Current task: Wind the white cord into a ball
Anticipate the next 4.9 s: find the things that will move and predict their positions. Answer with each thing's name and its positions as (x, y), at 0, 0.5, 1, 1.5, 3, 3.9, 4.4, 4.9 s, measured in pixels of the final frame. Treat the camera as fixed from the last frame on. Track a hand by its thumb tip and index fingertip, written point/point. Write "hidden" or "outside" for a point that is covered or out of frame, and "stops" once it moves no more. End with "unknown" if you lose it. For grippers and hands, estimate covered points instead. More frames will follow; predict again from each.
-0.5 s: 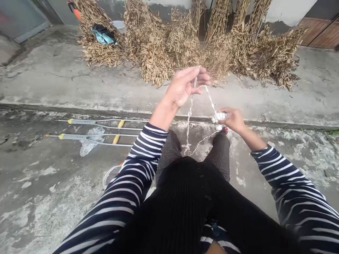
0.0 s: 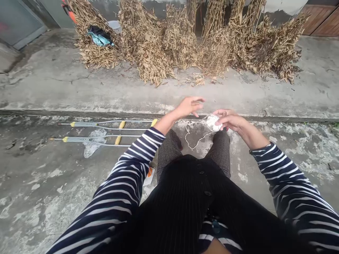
ball of white cord: (214, 123) (211, 123) (213, 113) (213, 105) (219, 92) (210, 135) (207, 118) (211, 109)
left hand: (202, 106)/(205, 103) (205, 119)/(205, 120) (203, 122)/(198, 128) (204, 129)/(202, 133) (197, 132)/(196, 134) (193, 102)/(189, 108) (205, 118)/(206, 114) (202, 119)/(202, 124)
right hand: (215, 125)/(212, 116) (213, 127)/(209, 118) (211, 119)/(212, 110) (212, 110)/(212, 102) (219, 97)/(216, 89) (213, 140)/(206, 128) (209, 120)/(205, 113) (211, 112)/(210, 103)

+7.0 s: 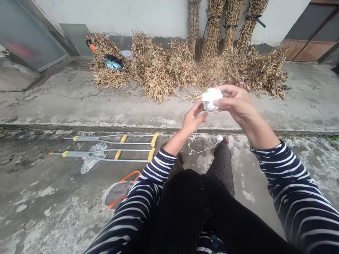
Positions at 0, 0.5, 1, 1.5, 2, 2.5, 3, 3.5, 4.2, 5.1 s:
ball of white cord: (212, 99) (220, 95) (206, 125) (206, 136) (217, 109) (221, 89) (231, 61) (236, 79) (212, 92) (224, 106)
left hand: (206, 114)/(206, 106) (207, 133)/(206, 138) (198, 109)/(204, 109) (200, 116)/(198, 120) (205, 132)/(203, 134) (197, 130)/(197, 131) (203, 129)/(201, 131) (187, 122)/(186, 124) (205, 109)/(205, 114) (197, 114)/(193, 122)

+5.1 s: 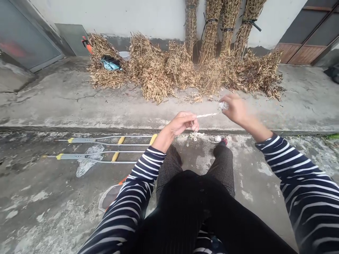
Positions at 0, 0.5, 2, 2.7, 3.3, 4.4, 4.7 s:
ball of white cord: (223, 107) (212, 128) (198, 53) (200, 107) (195, 105) (191, 136) (197, 116)
left hand: (197, 114)/(193, 123) (194, 102)/(191, 110) unknown
right hand: (223, 111)/(217, 106) (219, 134)/(211, 114) (197, 66)/(199, 46) (199, 112)/(196, 102) (192, 110)/(193, 99) (192, 140)/(188, 126) (195, 124)/(197, 111)

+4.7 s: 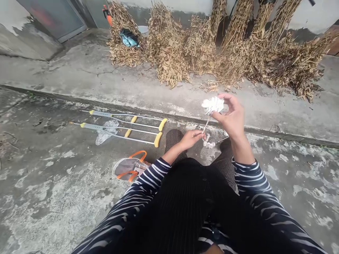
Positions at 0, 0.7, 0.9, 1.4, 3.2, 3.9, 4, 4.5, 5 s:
ball of white cord: (213, 105) (205, 123) (204, 127) (218, 131) (229, 91) (231, 86) (210, 96) (208, 117) (219, 94)
left hand: (205, 134)/(205, 139) (197, 118)/(196, 127) (196, 111)/(195, 117) (197, 113)/(193, 120) (192, 107)/(190, 107) (166, 110)/(166, 108) (173, 111)/(173, 108) (191, 101)/(193, 104) (200, 136)/(200, 138)
right hand: (211, 114)/(215, 100) (206, 127)/(205, 118) (206, 131)/(204, 120) (220, 131)/(211, 126) (233, 93)/(236, 87) (232, 89)/(232, 80) (213, 98)/(211, 89) (210, 115)/(207, 109) (218, 97)/(225, 88)

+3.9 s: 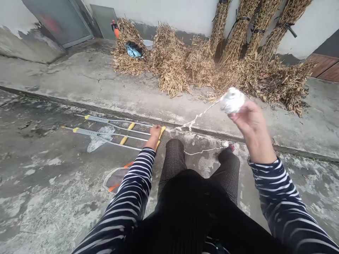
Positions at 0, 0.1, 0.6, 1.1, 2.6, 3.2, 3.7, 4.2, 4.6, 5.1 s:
ball of white cord: (233, 101) (214, 109) (210, 128) (222, 107) (212, 115) (231, 90) (235, 85) (249, 78) (218, 104) (216, 105)
left hand: (168, 119)/(167, 117) (175, 120)/(175, 117) (194, 112)/(196, 115) (201, 147)/(201, 148) (202, 136)/(204, 141) (201, 143)/(202, 146) (193, 149)/(194, 152) unknown
right hand: (236, 105)/(235, 96) (218, 112)/(215, 103) (213, 127)/(210, 120) (221, 111)/(227, 102) (212, 119)/(215, 108) (226, 99)/(232, 85) (230, 97)/(237, 79) (245, 86)/(257, 65) (216, 109)/(219, 96) (215, 110)/(218, 96)

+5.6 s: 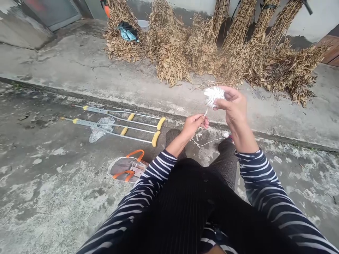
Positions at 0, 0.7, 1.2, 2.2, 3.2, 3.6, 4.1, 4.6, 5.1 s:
ball of white cord: (215, 97) (245, 55) (212, 98) (210, 111) (215, 104) (213, 105) (207, 132) (205, 139) (214, 119)
left hand: (208, 117)/(208, 120) (202, 131)/(201, 135) (200, 126)/(202, 118) (205, 125)/(206, 129) (202, 130)/(202, 132) (204, 149)/(200, 154) (195, 124)/(195, 128) (194, 124)/(196, 126) (203, 129)/(204, 132)
right hand: (214, 101)/(215, 88) (241, 68)/(250, 45) (211, 104)/(211, 92) (210, 114)/(212, 105) (216, 109)/(215, 96) (212, 111)/(213, 100) (210, 136)/(203, 128) (207, 143)/(203, 134) (219, 122)/(217, 113)

